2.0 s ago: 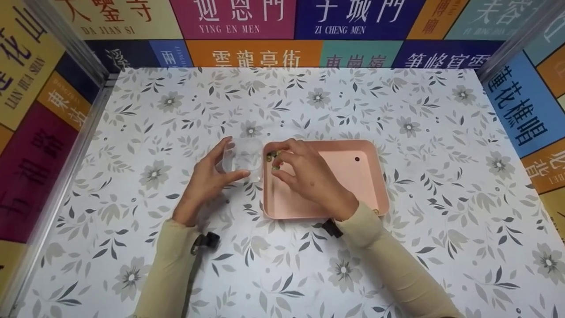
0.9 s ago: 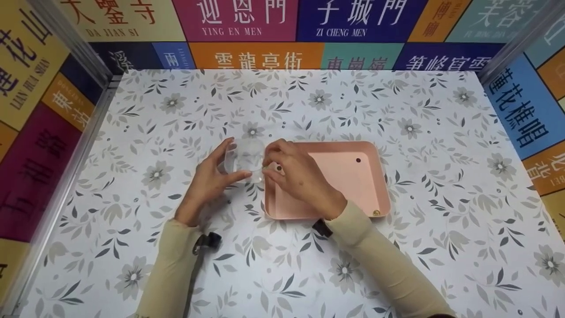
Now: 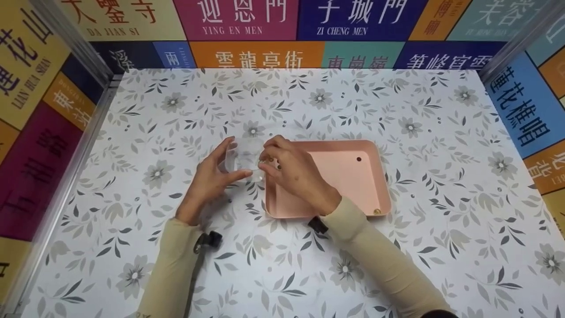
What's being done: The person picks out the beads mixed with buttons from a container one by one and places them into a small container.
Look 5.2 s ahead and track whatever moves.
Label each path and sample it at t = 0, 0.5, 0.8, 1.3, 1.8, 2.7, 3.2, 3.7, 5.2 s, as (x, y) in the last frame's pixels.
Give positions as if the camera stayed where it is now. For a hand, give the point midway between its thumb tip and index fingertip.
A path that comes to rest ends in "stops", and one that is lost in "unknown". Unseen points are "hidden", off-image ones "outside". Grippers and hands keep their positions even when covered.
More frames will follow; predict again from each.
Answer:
right hand: (266, 161) (264, 159) (263, 160) (264, 162) (265, 166) (284, 170) (307, 176) (324, 176) (354, 188)

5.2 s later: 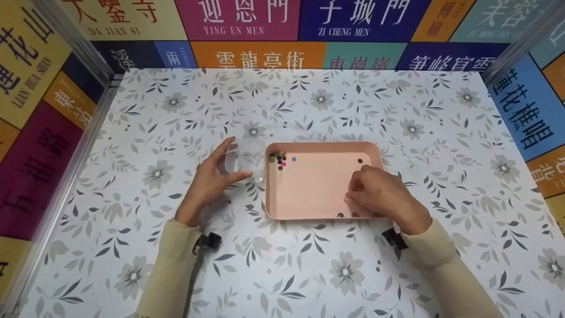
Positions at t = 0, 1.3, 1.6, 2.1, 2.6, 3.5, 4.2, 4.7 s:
right hand: (355, 190) (380, 186) (382, 195) (386, 206) (384, 208) (384, 209) (385, 205) (381, 189)

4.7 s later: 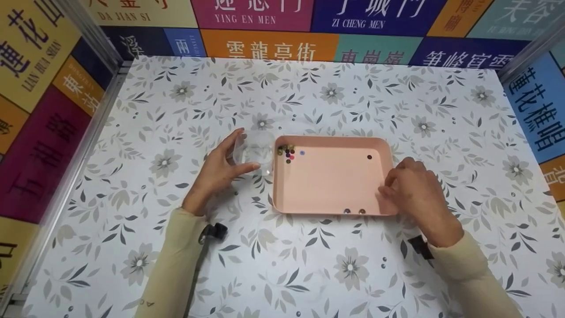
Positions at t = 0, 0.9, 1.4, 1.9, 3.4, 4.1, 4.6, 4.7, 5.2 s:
gold bead: hidden hidden hidden hidden (329, 167) (319, 165) (314, 166) (312, 166) (308, 166)
right hand: (390, 186) (384, 177) (373, 173) (361, 169) (335, 164) (325, 163) (320, 164) (318, 163) (314, 164)

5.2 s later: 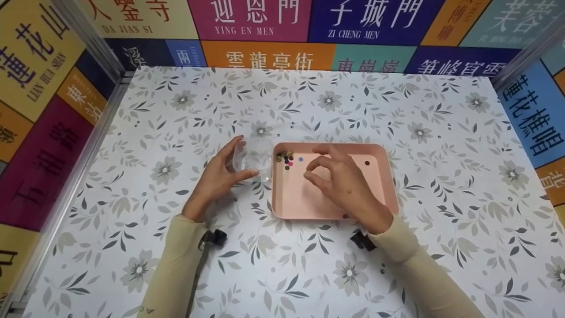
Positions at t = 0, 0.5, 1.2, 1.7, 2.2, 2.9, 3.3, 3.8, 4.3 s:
gold bead: (305, 172) (301, 171) (297, 170) (293, 169) (290, 168) (287, 167) hidden hidden hidden
right hand: (312, 170) (308, 168) (303, 166) (299, 167) (294, 166) (293, 166) (290, 165) (287, 165) (285, 164)

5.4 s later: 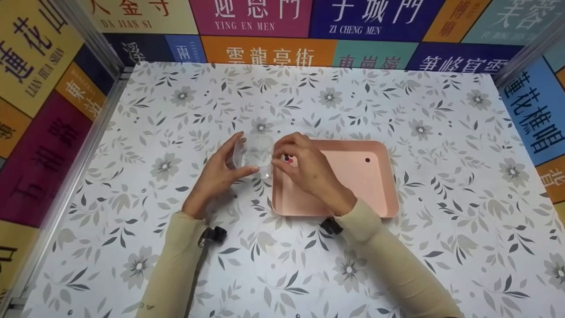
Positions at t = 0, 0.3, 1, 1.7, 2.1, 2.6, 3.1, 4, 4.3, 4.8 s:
gold bead: (273, 159) (269, 160) (264, 161) hidden hidden hidden (260, 152) stops
right hand: (278, 156) (275, 157) (270, 158) (271, 158) (272, 162) (279, 162) (293, 171) (309, 171) (307, 165) (310, 156)

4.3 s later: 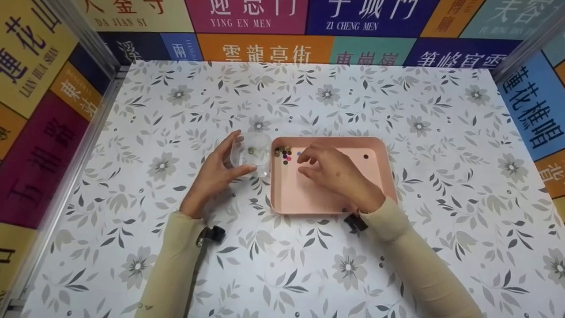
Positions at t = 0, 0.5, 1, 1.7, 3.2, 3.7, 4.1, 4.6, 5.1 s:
right hand: (305, 163) (308, 154) (305, 148) (301, 144) (287, 145) (288, 146) (286, 147) (291, 151) (293, 153)

